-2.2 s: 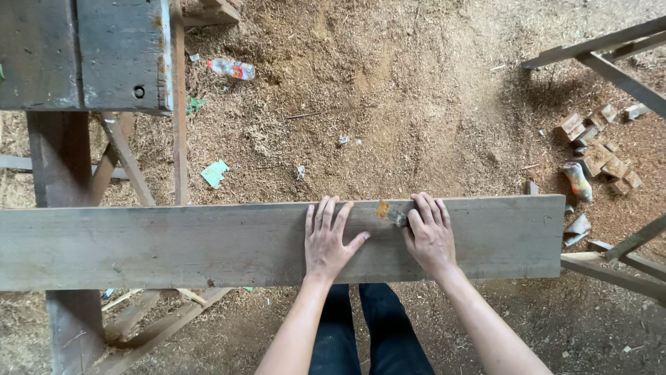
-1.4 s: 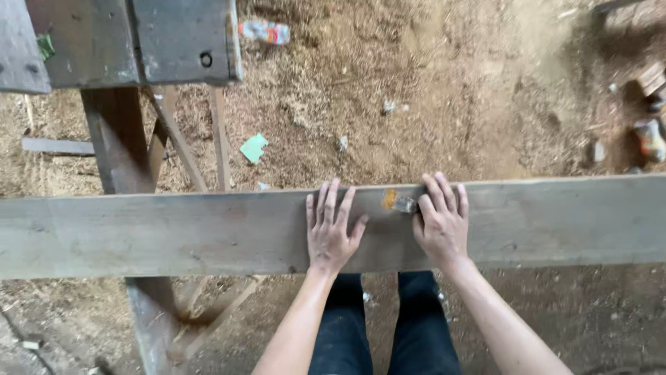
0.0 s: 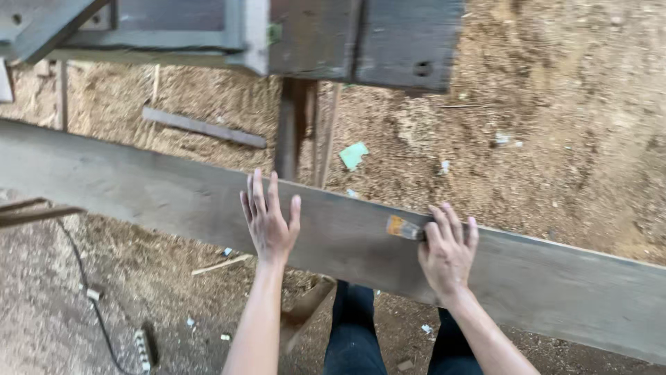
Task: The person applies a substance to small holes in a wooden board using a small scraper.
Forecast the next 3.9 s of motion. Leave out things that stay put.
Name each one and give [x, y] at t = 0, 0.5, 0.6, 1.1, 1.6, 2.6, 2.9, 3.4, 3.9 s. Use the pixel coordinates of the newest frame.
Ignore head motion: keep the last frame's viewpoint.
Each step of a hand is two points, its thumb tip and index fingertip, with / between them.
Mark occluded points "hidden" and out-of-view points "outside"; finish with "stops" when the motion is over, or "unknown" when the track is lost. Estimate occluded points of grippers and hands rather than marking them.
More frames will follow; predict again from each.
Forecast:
small scraper with orange putty on its blade: [407, 229] [385, 209] [385, 213] [380, 199] [292, 196] [298, 211] [290, 214] [298, 214] [312, 221]
long grey wooden board: [323, 231] [255, 208] [257, 212] [260, 211] [254, 210] [245, 222] [241, 225] [236, 228] [245, 236]
left hand: [297, 197]/[272, 174] [229, 164]/[218, 160] [229, 163]/[219, 160] [230, 163]/[220, 159] [256, 171]/[242, 157] [240, 192]/[224, 176] [242, 194]/[224, 180] [242, 202]/[224, 187] [247, 208]/[229, 193]
right hand: [432, 238]/[435, 232] [399, 215]/[401, 213] [398, 211]/[398, 212] [380, 200]/[382, 195] [307, 189]/[313, 188] [310, 218]/[313, 212] [309, 215]/[311, 210] [317, 212]/[320, 209] [326, 223]/[325, 214]

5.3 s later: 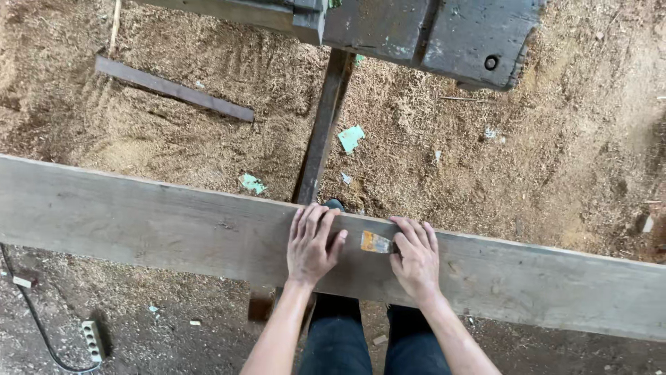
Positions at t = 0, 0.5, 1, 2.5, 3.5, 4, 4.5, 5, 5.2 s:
small scraper with orange putty on its blade: [380, 244] [564, 259] [600, 286] outside outside outside outside outside outside
long grey wooden board: [328, 253] [524, 232] stops
left hand: [344, 231]/[336, 209] [537, 263]/[527, 230] [590, 284]/[588, 254] outside outside outside outside outside outside
right hand: [400, 252]/[401, 242] [554, 260]/[555, 249] [612, 286]/[617, 278] outside outside outside outside outside outside

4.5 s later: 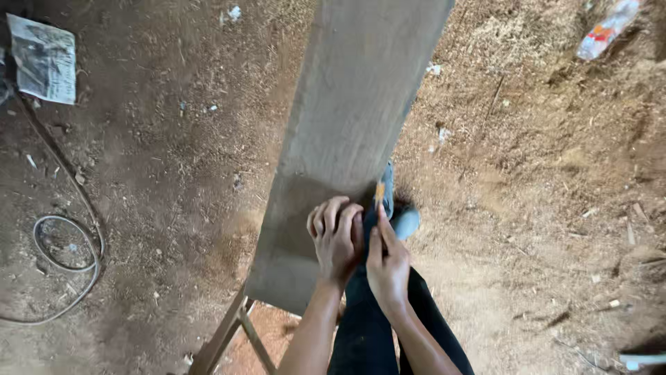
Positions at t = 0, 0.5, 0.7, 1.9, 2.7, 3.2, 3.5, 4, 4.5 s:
small scraper with orange putty on its blade: [379, 201] [355, 265] [355, 264] [371, 195] [390, 167] [420, 98] [428, 83] [436, 60] [443, 51]
left hand: [358, 219]/[357, 212] [327, 237]/[330, 230] [322, 246]/[327, 237] [346, 206]/[344, 193] [376, 149]/[377, 139] [379, 141]/[378, 133] [375, 135]/[374, 127] [407, 60]/[409, 44] [426, 28]/[429, 13]
right hand: [378, 238]/[383, 217] [354, 279]/[358, 256] [346, 299]/[351, 274] [369, 227]/[378, 205] [389, 184]/[399, 161] [402, 144]/[409, 121] [428, 129]/[434, 109] [431, 95]/[438, 75] [446, 62]/[454, 44]

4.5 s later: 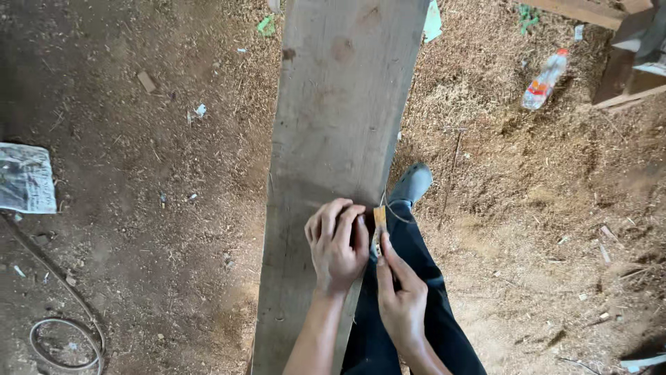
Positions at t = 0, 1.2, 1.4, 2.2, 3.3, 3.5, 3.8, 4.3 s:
small scraper with orange putty on its blade: [379, 227] [411, 86] [419, 87] outside outside outside outside outside
left hand: [359, 216]/[359, 207] [387, 126]/[382, 105] [410, 126]/[386, 99] [399, 125]/[387, 95] outside outside outside outside
right hand: [383, 240]/[388, 217] [415, 147]/[418, 121] [425, 110]/[427, 86] outside outside outside outside outside

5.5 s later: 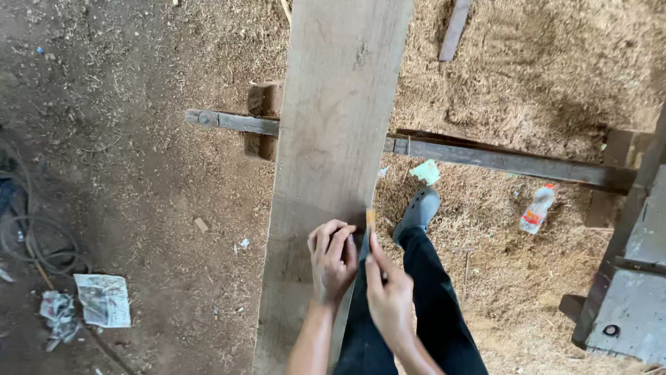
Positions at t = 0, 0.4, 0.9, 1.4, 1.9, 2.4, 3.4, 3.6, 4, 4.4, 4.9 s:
small scraper with orange putty on its blade: [370, 226] [369, 237] [375, 212] [366, 260] [367, 258] [372, 229] [375, 217] [371, 233] [376, 206] [370, 228] [361, 268]
left hand: [350, 235]/[353, 228] [352, 238]/[352, 227] [345, 256]/[344, 244] [344, 273]/[345, 261] [344, 273]/[345, 264] [354, 254]/[354, 244] [355, 246]/[354, 237] [353, 245]/[353, 235] [348, 252]/[350, 242] [341, 261]/[345, 248] [337, 286]/[336, 272]
right hand: [368, 239]/[374, 215] [372, 252]/[376, 230] [369, 263]/[375, 241] [366, 290]/[370, 268] [367, 285]/[373, 260] [374, 268]/[378, 242] [376, 247]/[378, 224] [375, 246]/[377, 221] [376, 260]/[381, 235] [366, 277]/[371, 253] [363, 291]/[367, 269]

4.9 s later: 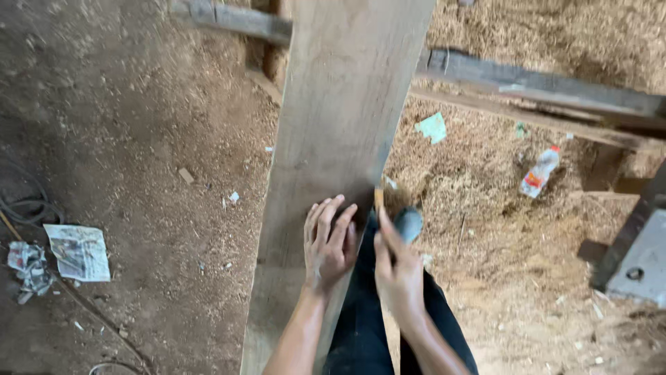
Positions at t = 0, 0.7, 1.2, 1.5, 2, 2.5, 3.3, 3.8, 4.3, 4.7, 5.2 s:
small scraper with orange putty on its blade: [379, 203] [374, 227] [367, 251] [373, 228] [370, 246] [371, 234] [361, 272] [361, 265] [355, 293] [361, 275] [353, 299]
left hand: [349, 223]/[351, 207] [349, 258]/[351, 242] [347, 259]/[349, 244] [347, 259]/[349, 244] [345, 254]/[349, 239] [347, 256]/[349, 240] [347, 261]/[349, 246] [345, 284]/[345, 270] [343, 281]/[344, 271] [341, 293]/[343, 283] [336, 295]/[337, 285]
right hand: [380, 229]/[386, 205] [372, 261]/[377, 236] [372, 267]/[377, 239] [374, 263]/[378, 241] [370, 262]/[370, 262] [369, 274]/[371, 271] [359, 293]/[359, 289] [362, 299]/[361, 294] [358, 305]/[357, 301] [358, 306]/[358, 306] [355, 314]/[356, 309]

